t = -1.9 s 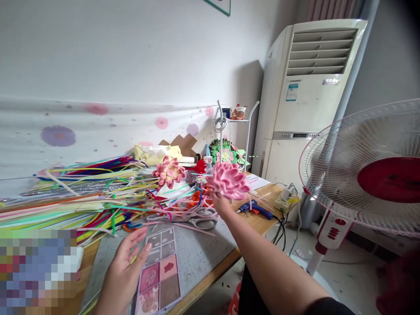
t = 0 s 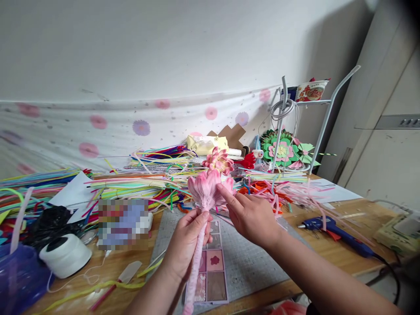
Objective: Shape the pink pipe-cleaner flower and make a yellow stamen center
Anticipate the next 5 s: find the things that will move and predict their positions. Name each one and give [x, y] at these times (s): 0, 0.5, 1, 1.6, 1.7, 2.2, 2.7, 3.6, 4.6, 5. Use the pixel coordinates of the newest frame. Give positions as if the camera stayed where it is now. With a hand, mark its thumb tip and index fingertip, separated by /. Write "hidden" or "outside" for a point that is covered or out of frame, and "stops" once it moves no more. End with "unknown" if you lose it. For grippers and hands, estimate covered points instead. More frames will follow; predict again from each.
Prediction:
pink pipe-cleaner flower: [209, 190] [205, 198] [190, 194] [177, 208] [178, 209] [190, 212] [181, 209] [178, 208] [173, 208] [186, 213]
left hand: [210, 211]/[211, 220] [207, 216]/[202, 226] [197, 214]/[191, 220] [177, 227]/[172, 237] [178, 227]/[173, 239] [191, 229]/[184, 240] [181, 227]/[175, 237] [174, 226]/[171, 237] [176, 228]/[166, 225] [185, 240]/[179, 235]
right hand: [229, 210]/[215, 189] [227, 215]/[209, 196] [227, 224]/[217, 203] [204, 300]/[194, 274] [203, 272]/[193, 248] [208, 235]/[203, 211] [203, 284]/[195, 254] [200, 313]/[193, 273] [202, 308]/[195, 268] [197, 251]/[196, 213]

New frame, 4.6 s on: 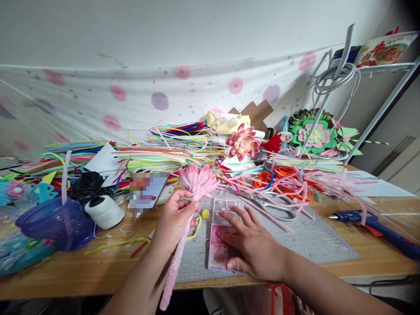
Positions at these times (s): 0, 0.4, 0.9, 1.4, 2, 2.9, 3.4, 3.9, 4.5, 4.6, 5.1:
pink pipe-cleaner flower: [198, 182] [212, 189] [202, 184] [210, 189] [208, 189] [215, 199] [203, 194] [212, 196] [202, 197] [203, 197] [208, 199]
left hand: [203, 201]/[191, 197] [213, 213]/[205, 208] [202, 206]/[198, 201] [209, 217]/[210, 211] [196, 205]/[202, 203] [201, 213]/[205, 210] [190, 210]/[194, 207] [201, 222]/[212, 220] [191, 215]/[197, 213] [191, 216]/[197, 215] [196, 219]/[203, 218]
right hand: [227, 273]/[217, 238] [224, 226]/[223, 189] [223, 261]/[217, 235] [224, 222]/[222, 192] [229, 253]/[222, 231] [221, 235]/[218, 203] [223, 282]/[224, 256] [220, 234]/[218, 201] [215, 275]/[217, 251] [220, 251]/[221, 236] [223, 236]/[219, 210]

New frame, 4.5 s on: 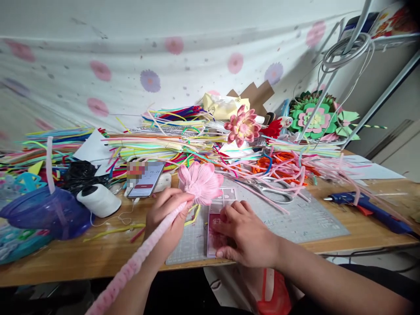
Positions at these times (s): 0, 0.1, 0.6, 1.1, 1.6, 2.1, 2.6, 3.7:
pink pipe-cleaner flower: [200, 183] [201, 183] [206, 185] [201, 184] [203, 183] [196, 185] [211, 189] [209, 192]
left hand: [189, 201]/[195, 198] [189, 202]/[195, 200] [194, 204]/[202, 203] [190, 205]/[198, 204] [191, 201]/[197, 199] [185, 203]/[190, 200] [199, 214]/[210, 213] [199, 219]/[210, 221]
right hand: [215, 256]/[216, 234] [219, 234]/[219, 220] [222, 220]/[218, 195] [224, 223]/[221, 203] [223, 211]/[222, 185] [222, 260]/[217, 236] [219, 219]/[216, 192] [218, 219]/[214, 192]

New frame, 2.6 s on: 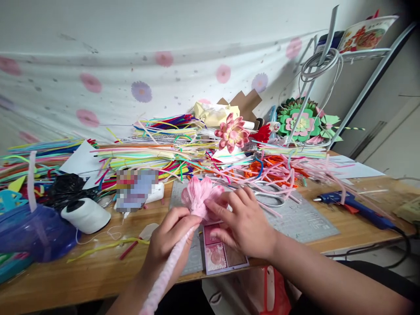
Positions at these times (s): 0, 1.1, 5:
pink pipe-cleaner flower: [202, 197] [201, 200] [208, 187]
pink makeup palette: [222, 241] [222, 241] [253, 172]
left hand: [191, 223]/[202, 222] [191, 229]/[203, 230] [203, 185]/[207, 185]
right hand: [211, 228]/[208, 199] [210, 227]/[206, 199] [262, 189]/[254, 170]

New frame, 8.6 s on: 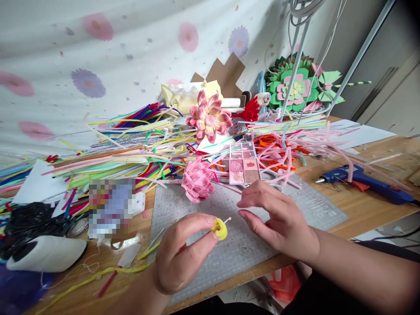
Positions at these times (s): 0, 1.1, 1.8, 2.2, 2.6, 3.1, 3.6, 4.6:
small yellow pipe-cleaner coil: [219, 229] [214, 225] [217, 217] stops
long bent yellow pipe cleaner: [112, 270] [112, 270] [147, 253] [95, 303] [89, 305] [116, 266] stops
thin curved white wire: [227, 220] [219, 231] [232, 210] stops
short white wire strip: [156, 237] [156, 237] [156, 237] [156, 237] [156, 237] [158, 241] [133, 227] [218, 215]
left hand: [214, 237]/[222, 233] [216, 224]/[210, 223] [166, 247]/[163, 242] [183, 272]/[186, 282] [155, 279]/[158, 285] [150, 248]/[152, 246] [124, 241]/[127, 247] [213, 221]/[212, 229]
right hand: [243, 214]/[237, 211] [221, 236]/[215, 226] [242, 197]/[236, 190] [188, 272]/[189, 229] [187, 271]/[189, 267] [196, 248]/[195, 249] [195, 249]/[186, 248] [211, 224]/[216, 223]

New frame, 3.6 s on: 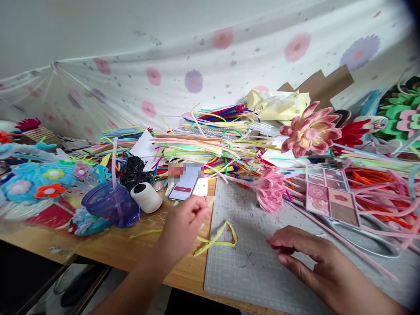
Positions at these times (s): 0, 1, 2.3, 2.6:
short white wire strip: [211, 203] [305, 235] [291, 237] [290, 238]
left hand: [207, 212]/[209, 218] [302, 238]/[299, 246] [287, 229]/[285, 238] [296, 233]/[290, 239]
right hand: [279, 256]/[267, 249] [317, 243]/[304, 241] [327, 242]/[316, 232] [302, 247]/[302, 250]

